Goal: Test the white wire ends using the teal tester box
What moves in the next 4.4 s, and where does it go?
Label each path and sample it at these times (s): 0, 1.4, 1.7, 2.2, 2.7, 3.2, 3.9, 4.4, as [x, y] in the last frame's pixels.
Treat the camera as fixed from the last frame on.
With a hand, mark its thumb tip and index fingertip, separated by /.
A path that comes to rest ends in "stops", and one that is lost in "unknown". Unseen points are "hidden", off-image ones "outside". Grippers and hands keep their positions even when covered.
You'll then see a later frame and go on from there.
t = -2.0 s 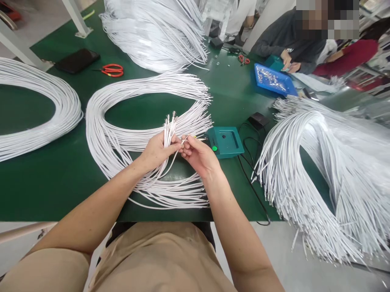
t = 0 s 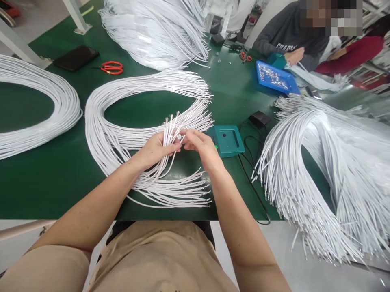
left hand: [184, 146]/[182, 143] [185, 145]/[185, 136] [184, 143]/[183, 134] [183, 142]/[182, 133] [182, 140]/[181, 131] [183, 140]/[182, 132] [181, 142]/[182, 133] [180, 144]/[179, 143]
right hand: [188, 131]/[180, 133] [184, 139]/[183, 144] [187, 139]/[186, 141] [198, 141]/[196, 141] [191, 139]/[187, 133] [188, 133]/[185, 135] [198, 139]/[194, 140] [197, 137]/[194, 137]

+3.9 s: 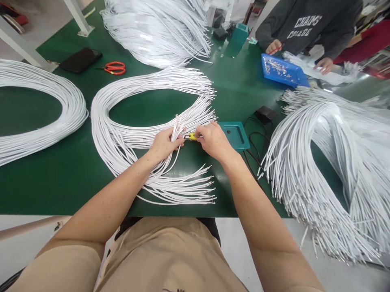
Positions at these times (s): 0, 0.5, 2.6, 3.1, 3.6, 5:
left hand: [184, 140]/[185, 131] [183, 142]/[183, 141] unknown

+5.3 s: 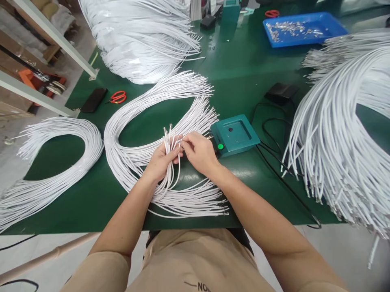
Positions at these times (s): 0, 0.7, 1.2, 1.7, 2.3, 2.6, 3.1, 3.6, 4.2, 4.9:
left hand: [182, 148]/[181, 138] [185, 148]/[181, 140] [188, 149]/[184, 142] [181, 148]/[177, 138] [181, 148]/[179, 139] [186, 153]/[179, 139] [183, 151]/[175, 148] [184, 151]/[173, 150] [188, 153]/[178, 152] [184, 150]/[178, 142]
right hand: [183, 142]/[182, 148] [201, 140]/[198, 141] [201, 136]/[200, 134] [177, 164]/[178, 163] [185, 147]/[186, 154] [181, 146]/[182, 145] [181, 148]/[183, 147] [181, 145]/[185, 144] [188, 138]/[185, 145] [185, 140]/[184, 146]

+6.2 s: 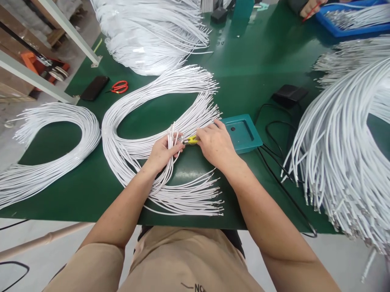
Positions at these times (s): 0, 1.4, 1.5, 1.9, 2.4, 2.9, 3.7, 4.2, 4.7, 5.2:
left hand: [185, 145]/[182, 135] [186, 145]/[184, 136] [186, 145]/[184, 136] [185, 145]/[182, 135] [185, 146]/[183, 137] [183, 145]/[179, 136] [182, 146]/[181, 142] [179, 146]/[179, 142] [184, 152]/[173, 148] [184, 152]/[172, 148]
right hand: [202, 139]/[198, 139] [185, 137]/[185, 139] [187, 138]/[185, 143] [204, 139]/[199, 141] [203, 137]/[199, 138] [209, 129]/[209, 119] [190, 135]/[184, 137] [182, 163]/[187, 174] [180, 145]/[184, 144] [175, 145]/[185, 138]

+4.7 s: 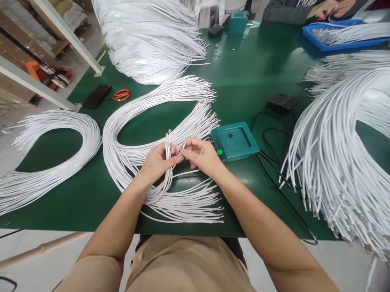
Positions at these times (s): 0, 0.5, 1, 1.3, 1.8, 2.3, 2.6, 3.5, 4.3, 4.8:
left hand: [183, 158]/[173, 155] [183, 158]/[172, 155] [183, 156]/[172, 155] [182, 156]/[170, 154] [184, 154]/[174, 154] [185, 154]/[175, 155] [184, 154]/[174, 154] [184, 152]/[183, 142] [185, 154]/[183, 145] [182, 153]/[178, 140]
right hand: [180, 151]/[183, 151] [175, 151]/[185, 145] [184, 140]/[187, 148] [192, 133]/[191, 144] [182, 144]/[185, 147] [188, 137]/[182, 144] [185, 139]/[184, 150] [192, 145]/[191, 145] [200, 142]/[198, 143] [192, 142]/[192, 141]

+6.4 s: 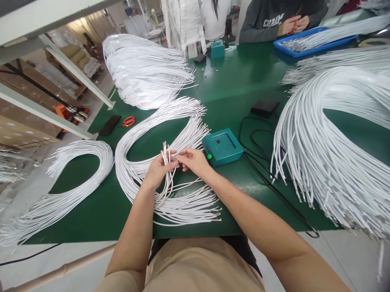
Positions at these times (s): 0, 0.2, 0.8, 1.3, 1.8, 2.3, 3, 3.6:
left hand: [179, 162]/[175, 153] [180, 162]/[175, 160] [181, 163]/[174, 163] [176, 161]/[172, 155] [178, 160]/[178, 152] [181, 159]/[178, 151] [183, 161]/[179, 155] [174, 160]/[172, 154]
right hand: [176, 157]/[178, 158] [178, 155]/[179, 157] [179, 149]/[179, 158] [177, 151]/[179, 159] [179, 157]/[178, 158] [194, 152]/[192, 152] [197, 144]/[197, 138] [172, 166]/[171, 168]

